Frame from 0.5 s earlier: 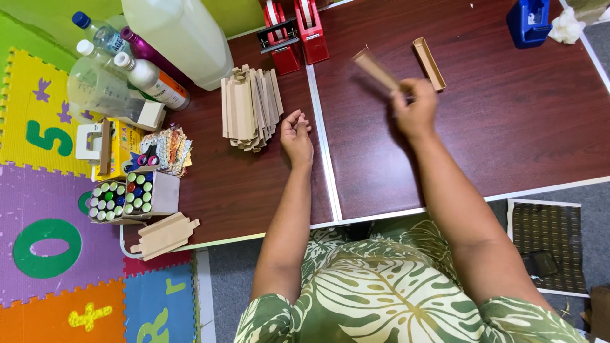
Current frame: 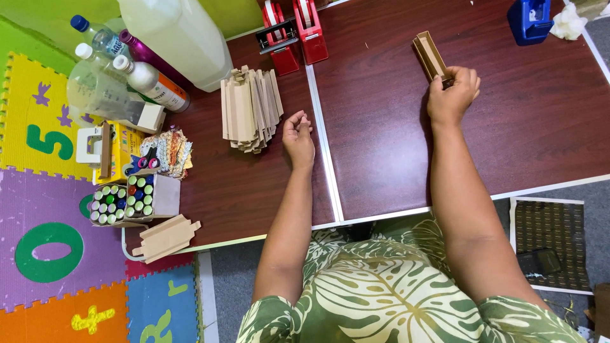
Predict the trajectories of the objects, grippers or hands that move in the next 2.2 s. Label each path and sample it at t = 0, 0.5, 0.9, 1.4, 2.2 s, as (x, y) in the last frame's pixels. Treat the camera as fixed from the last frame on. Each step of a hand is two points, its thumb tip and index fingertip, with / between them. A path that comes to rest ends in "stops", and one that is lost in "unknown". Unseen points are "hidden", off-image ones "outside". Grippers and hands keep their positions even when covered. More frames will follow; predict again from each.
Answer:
left hand: (304, 120)/(302, 112) (306, 119)/(304, 111) (307, 119)/(305, 111) (309, 118)/(308, 111) (270, 114)/(271, 107)
right hand: (437, 79)/(447, 73) (434, 79)/(446, 73) (426, 87)/(453, 67) (442, 82)/(462, 68) (389, 91)/(390, 85)

